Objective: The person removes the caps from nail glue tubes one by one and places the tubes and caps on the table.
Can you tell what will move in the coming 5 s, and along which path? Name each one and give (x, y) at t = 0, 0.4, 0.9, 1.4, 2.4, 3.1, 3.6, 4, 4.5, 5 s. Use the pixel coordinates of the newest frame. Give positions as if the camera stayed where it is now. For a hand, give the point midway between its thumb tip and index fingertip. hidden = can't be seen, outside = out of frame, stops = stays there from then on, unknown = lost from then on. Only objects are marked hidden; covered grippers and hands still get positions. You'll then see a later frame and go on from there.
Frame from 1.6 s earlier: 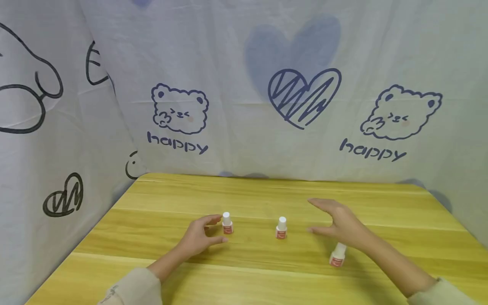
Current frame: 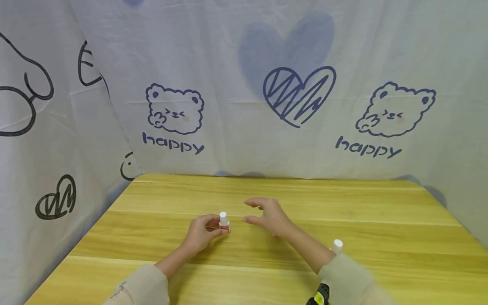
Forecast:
right hand: (242, 207) (235, 209) (231, 210) (224, 212) stops

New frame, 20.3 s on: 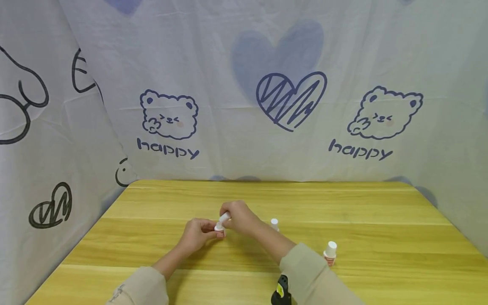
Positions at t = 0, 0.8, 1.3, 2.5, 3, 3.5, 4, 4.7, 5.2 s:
white nail glue cap with brush: (225, 217) (229, 220) (232, 220) (235, 223) (236, 227) stops
left hand: (222, 227) (223, 227) (223, 227) (223, 226) (223, 226) (222, 226) (223, 226) (223, 227) (217, 217)
right hand: (223, 217) (227, 219) (229, 219) (232, 220) (234, 223) (236, 226) (236, 227) (238, 226) (242, 215)

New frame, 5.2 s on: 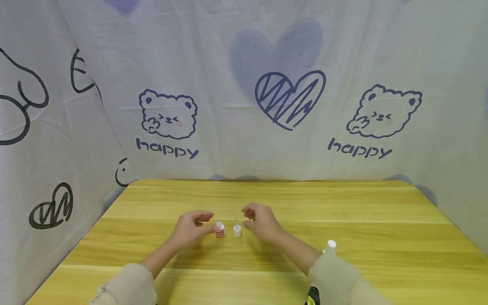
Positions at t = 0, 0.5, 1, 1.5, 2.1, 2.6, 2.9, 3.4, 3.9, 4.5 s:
left hand: (216, 217) (222, 211) (238, 220) (253, 230) (263, 236) (266, 230) (270, 229) stops
right hand: (241, 215) (247, 209) (258, 209) (266, 210) (269, 216) stops

